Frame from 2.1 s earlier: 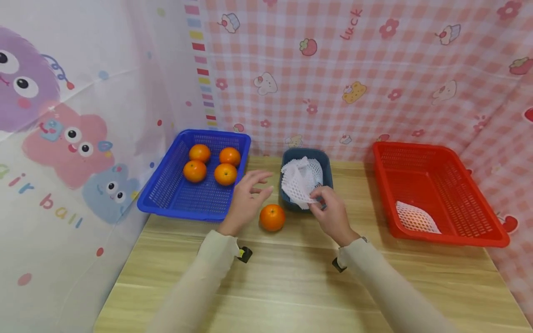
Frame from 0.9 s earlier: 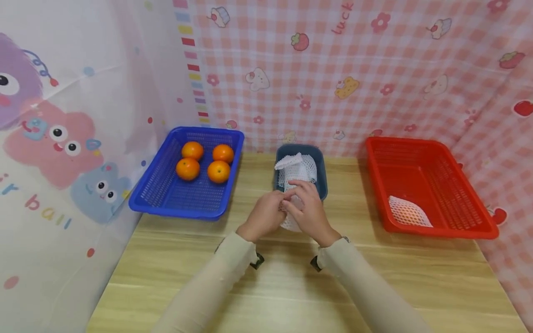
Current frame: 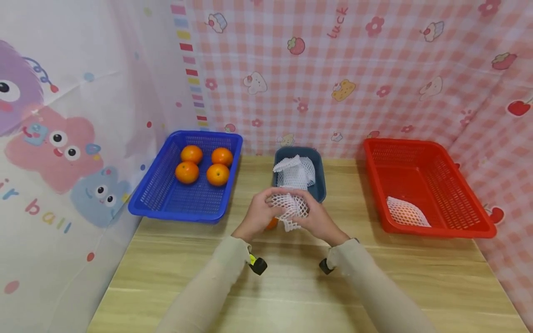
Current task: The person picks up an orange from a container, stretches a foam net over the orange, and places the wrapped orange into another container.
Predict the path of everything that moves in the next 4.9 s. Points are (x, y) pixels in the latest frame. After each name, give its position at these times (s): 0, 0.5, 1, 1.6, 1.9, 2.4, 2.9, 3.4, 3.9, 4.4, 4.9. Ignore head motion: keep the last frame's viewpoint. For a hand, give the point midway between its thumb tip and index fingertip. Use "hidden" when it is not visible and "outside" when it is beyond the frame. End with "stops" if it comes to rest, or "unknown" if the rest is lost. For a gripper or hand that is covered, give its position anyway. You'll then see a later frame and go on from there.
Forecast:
orange: (272, 223) (267, 217) (264, 201) (290, 202) (292, 206) (287, 205) (282, 202) (284, 204) (284, 202) (283, 203) (286, 211)
white foam net: (289, 209) (294, 209) (294, 211) (292, 219) (294, 219) (289, 204) (289, 197) (285, 196) (284, 201) (281, 205) (284, 213)
left hand: (285, 199) (270, 200) (265, 198) (286, 197) (288, 202) (280, 195) (282, 199) (279, 195) (279, 195) (276, 198) (282, 202)
right hand: (286, 203) (293, 206) (295, 209) (289, 206) (291, 203) (300, 200) (292, 206) (294, 203) (290, 208) (290, 207) (284, 212)

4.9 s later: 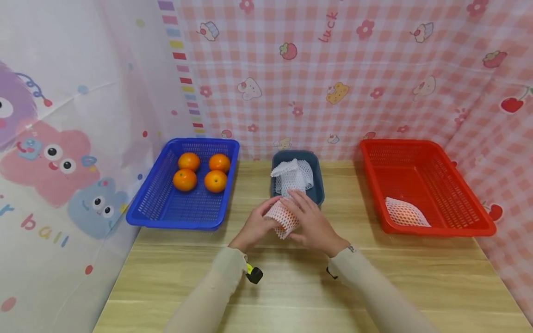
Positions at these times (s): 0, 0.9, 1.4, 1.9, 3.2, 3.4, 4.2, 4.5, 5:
orange: (283, 216) (287, 221) (291, 217) (299, 213) (439, 201) (433, 207) (428, 211) (432, 209) (440, 216)
white foam net: (282, 217) (287, 219) (292, 216) (302, 212) (437, 200) (431, 206) (426, 209) (430, 206) (441, 214)
left hand: (280, 207) (272, 202) (234, 189) (230, 195) stops
right hand: (282, 217) (285, 217) (290, 215) (297, 210) (430, 201) (427, 207) (423, 209) (417, 194) (375, 211)

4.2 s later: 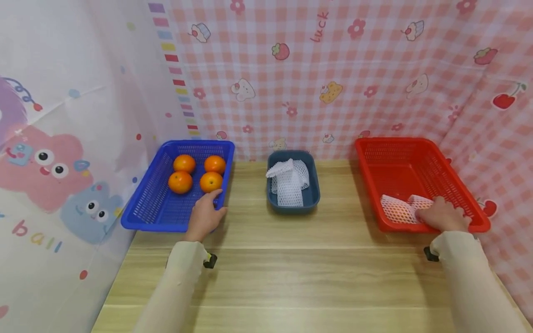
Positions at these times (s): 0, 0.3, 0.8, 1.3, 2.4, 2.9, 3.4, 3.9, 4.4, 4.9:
orange: (423, 208) (427, 207) (435, 213) stops
white foam net: (421, 206) (424, 204) (435, 211) stops
orange: (211, 182) (211, 182) (211, 182) (211, 183) (212, 186) (210, 179) (215, 169) (232, 177) (256, 193) (262, 215)
left hand: (225, 197) (225, 197) (225, 196) (212, 181) (218, 183) (215, 176) (219, 167) (237, 173) (259, 191) (265, 211)
right hand: (418, 207) (412, 192) (370, 209) stops

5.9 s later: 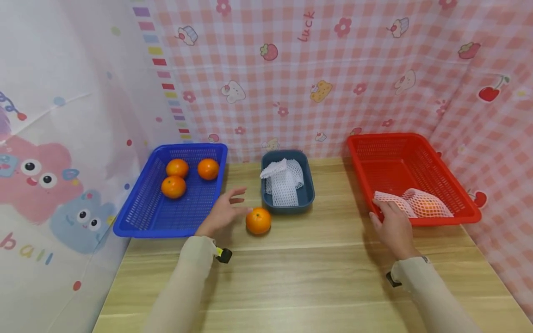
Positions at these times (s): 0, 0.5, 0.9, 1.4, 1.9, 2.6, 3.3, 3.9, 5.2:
white foam net: (273, 168) (273, 168) (273, 168) (273, 168) (273, 170) (284, 168) (298, 163) (285, 192) (287, 205)
left hand: (249, 196) (221, 189) (219, 194) (221, 193) (219, 193) (220, 194) (237, 184) (287, 197) (276, 201)
right hand: (366, 206) (365, 206) (363, 200) (304, 176) (276, 171) (288, 170) (303, 170) (291, 190) (285, 197)

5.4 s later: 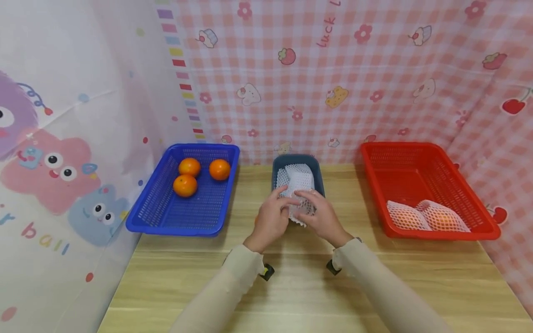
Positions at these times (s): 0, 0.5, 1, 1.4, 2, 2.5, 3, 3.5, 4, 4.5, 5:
orange: hidden hidden (269, 224) (271, 224) (270, 204) (295, 206) (293, 213) (287, 212) (290, 211) (285, 207) (285, 203)
white foam net: (299, 208) (295, 212) (299, 216) (301, 216) (302, 218) (298, 227) (299, 226) (291, 218) (291, 211) (286, 204) (284, 206)
left hand: (289, 203) (290, 201) (267, 203) (272, 212) (269, 196) (290, 199) (289, 205) (289, 208) (281, 201) (281, 197) (276, 201)
right hand: (292, 202) (291, 204) (295, 210) (297, 211) (296, 212) (292, 211) (299, 203) (299, 209) (302, 206) (295, 210) (288, 219)

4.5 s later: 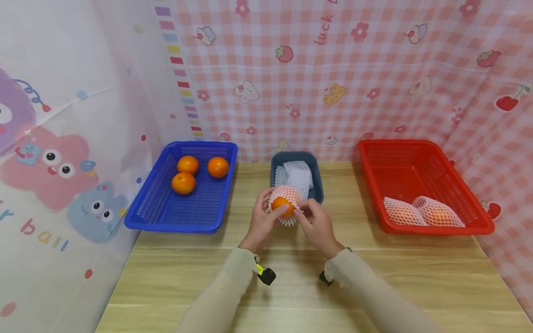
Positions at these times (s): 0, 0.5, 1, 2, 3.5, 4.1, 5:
orange: (283, 203) (283, 200) (286, 212) (299, 217) (389, 163) (400, 163) (382, 186)
white foam net: (284, 201) (282, 202) (284, 214) (299, 217) (387, 163) (398, 162) (381, 186)
left hand: (279, 194) (274, 198) (278, 204) (251, 185) (229, 191) stops
right hand: (293, 207) (286, 215) (287, 215) (296, 215) (382, 163) (390, 163) (372, 187)

